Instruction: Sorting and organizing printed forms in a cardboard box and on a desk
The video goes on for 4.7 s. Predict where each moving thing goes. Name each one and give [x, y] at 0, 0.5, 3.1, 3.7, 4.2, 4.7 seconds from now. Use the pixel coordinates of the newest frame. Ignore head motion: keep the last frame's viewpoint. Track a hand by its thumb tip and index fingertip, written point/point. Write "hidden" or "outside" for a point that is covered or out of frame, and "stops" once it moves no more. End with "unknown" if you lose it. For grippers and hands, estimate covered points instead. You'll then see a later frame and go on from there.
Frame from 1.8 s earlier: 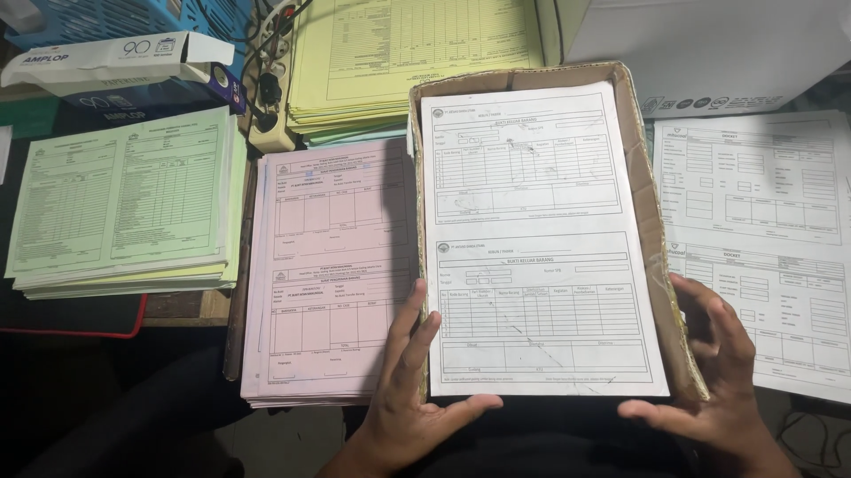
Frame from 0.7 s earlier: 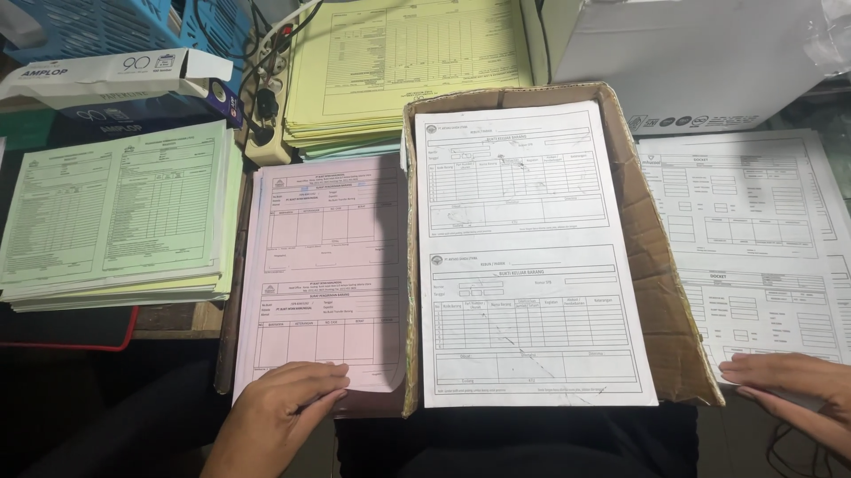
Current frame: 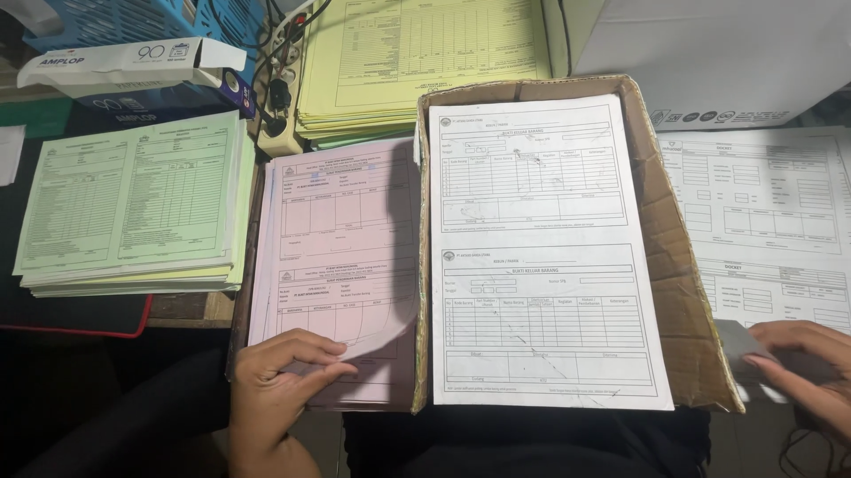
pink two-part form sheet: [340, 259] [340, 249] [556, 241] [525, 108] stops
white docket form sheet: [771, 250] [771, 249] [721, 192] [579, 253] [554, 248] [558, 265]
left hand: [354, 370]/[337, 364] [323, 339]/[264, 346] [632, 402]/[623, 363] [562, 428]/[568, 413] [484, 377]/[458, 353] [463, 363]/[462, 356]
right hand: [754, 361]/[749, 353] [770, 370]/[733, 347] [791, 394]/[779, 320] [667, 423]/[616, 382] [705, 435]/[675, 402] [711, 435]/[707, 431]

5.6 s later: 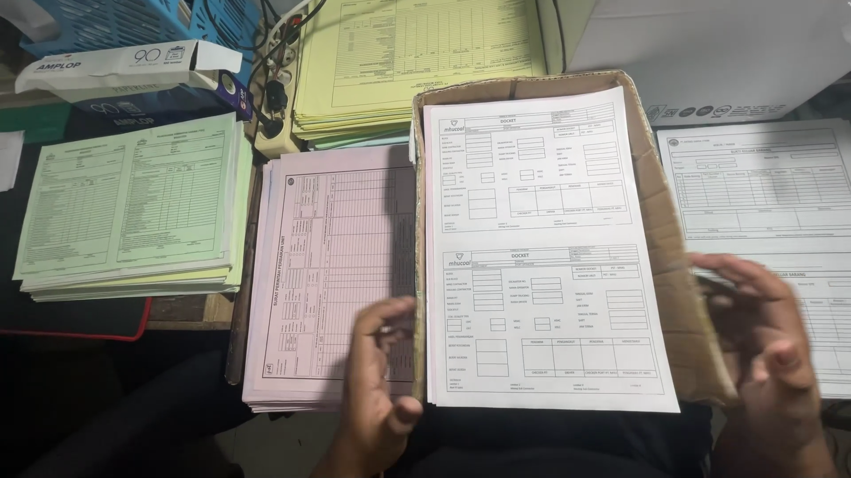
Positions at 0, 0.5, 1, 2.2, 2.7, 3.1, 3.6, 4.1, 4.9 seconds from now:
pink landscape table form sheet: [336, 272] [336, 272] [336, 272] [336, 272] [336, 272] [334, 269] [335, 266] [338, 266] [313, 273]
white two-part goods form sheet: [769, 232] [769, 232] [769, 232] [772, 251] [773, 248] [771, 245] [769, 249] [772, 255] hidden
left hand: [411, 399]/[398, 307] [488, 419]/[424, 308] [477, 434]/[422, 311] [374, 412]/[369, 340] [362, 407]/[364, 362] [349, 392]/[354, 378] [333, 367]/[334, 353] [338, 363]/[326, 355] [267, 344]/[245, 359]
right hand: [777, 344]/[730, 266] [693, 433]/[701, 284] [728, 410]/[737, 303] [816, 385]/[789, 354] [809, 374]/[795, 344] [834, 375]/[773, 361] [768, 387]/[743, 341] [799, 388]/[775, 354] unknown

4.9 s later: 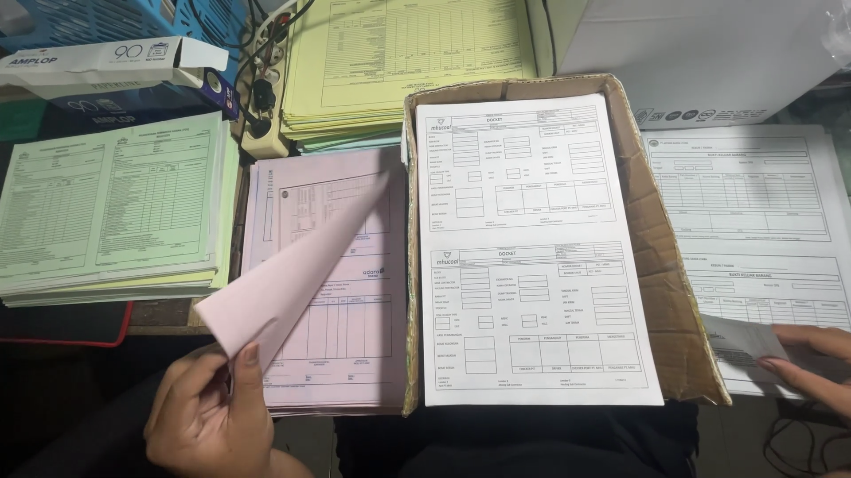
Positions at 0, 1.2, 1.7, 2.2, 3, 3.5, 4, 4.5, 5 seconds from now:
pink landscape table form sheet: [303, 272] [537, 264] [507, 249] [447, 257] [447, 257] hidden hidden hidden hidden
white two-part goods form sheet: hidden hidden [651, 274] [588, 270] [544, 270] [534, 246] stops
left hand: [256, 345]/[232, 361] [599, 408]/[603, 409] [565, 423]/[553, 428] [518, 418]/[543, 413] [441, 401]/[445, 395] [480, 461]/[411, 289] [482, 416]/[422, 302] [445, 438]/[403, 300] [359, 413]/[362, 360]

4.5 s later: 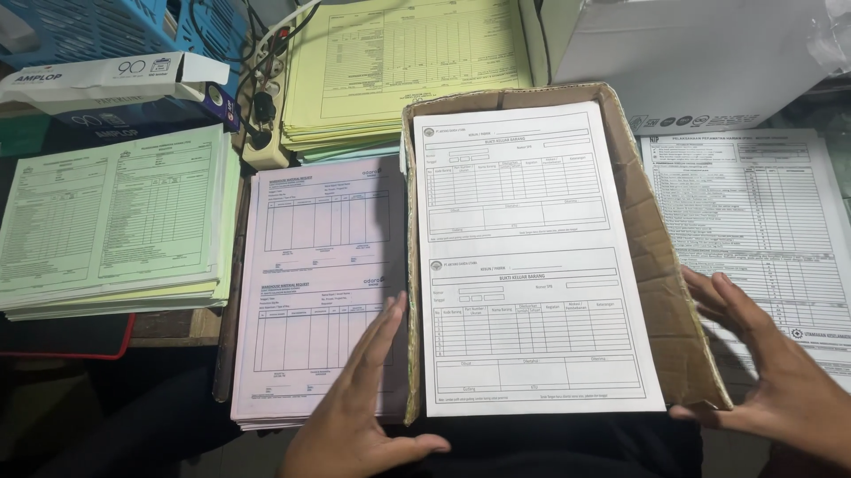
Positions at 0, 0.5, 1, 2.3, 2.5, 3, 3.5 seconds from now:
left hand: [447, 447]/[403, 310] [361, 423]/[363, 370] [337, 411]/[350, 380] [347, 408]/[346, 374] [345, 407]/[342, 376] [346, 404]/[342, 372] [344, 399]/[342, 376]
right hand: [689, 420]/[712, 275] [738, 401]/[729, 361] [793, 390]/[762, 364] [763, 375]/[755, 358] outside/[747, 339] [768, 356]/[750, 332] outside/[767, 338]

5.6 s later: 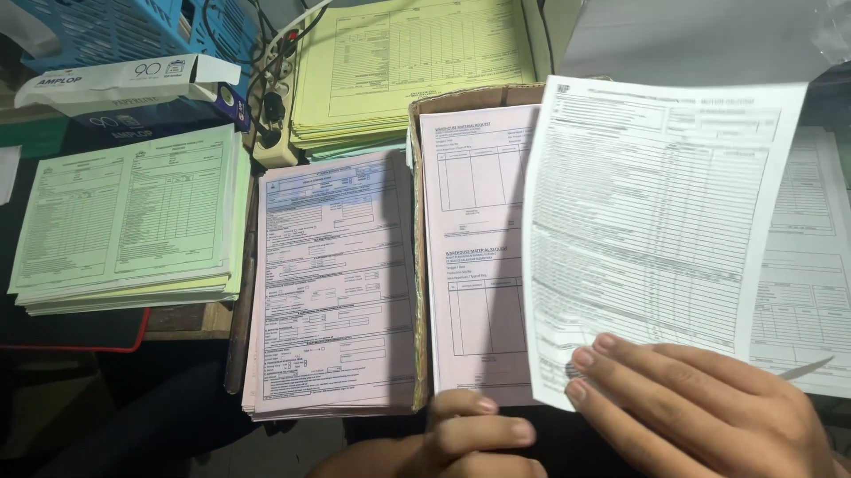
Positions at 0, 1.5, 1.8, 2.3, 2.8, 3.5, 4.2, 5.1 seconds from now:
white checklist form sheet: [652, 239] [538, 245] stops
pink form sheet with blue header: [332, 279] [332, 279] [332, 279] [332, 279] [332, 279] [332, 279] [332, 279] [316, 259]
white two-part request form sheet: [804, 252] [804, 252] [804, 252] [804, 252] [804, 252] [750, 249] stops
left hand: [489, 444]/[535, 451] [500, 441]/[391, 317] [499, 407]/[404, 326] [494, 410]/[399, 319] [492, 410]/[418, 311] [432, 438]/[392, 313] [345, 406]/[355, 388] [239, 325]/[226, 324]
right hand: [605, 444]/[570, 385] [616, 423]/[701, 303] [614, 417]/[697, 303] [721, 399]/[749, 290] [739, 395]/[727, 367] [793, 385]/[777, 358] [802, 371]/[776, 354] [793, 344]/[778, 325]

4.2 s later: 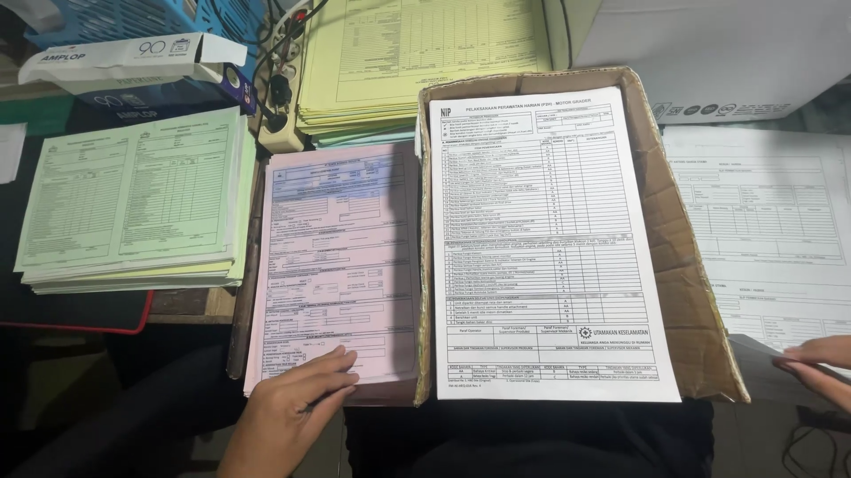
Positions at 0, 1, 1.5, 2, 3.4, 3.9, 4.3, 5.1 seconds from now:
pink form sheet with blue header: [338, 266] [322, 245] [488, 252] [528, 243] [544, 106] stops
white two-part request form sheet: [769, 250] [773, 249] [755, 245] [701, 233] [575, 257] [571, 270] [577, 283] [562, 272]
left hand: [349, 394]/[359, 376] [243, 311]/[230, 309] [524, 410]/[529, 408] [593, 391]/[601, 386] [477, 384]/[488, 387] [429, 380]/[443, 372] [441, 351]/[447, 336] [489, 400]/[451, 369]
right hand: [811, 371]/[785, 353] [807, 345]/[793, 325] unknown

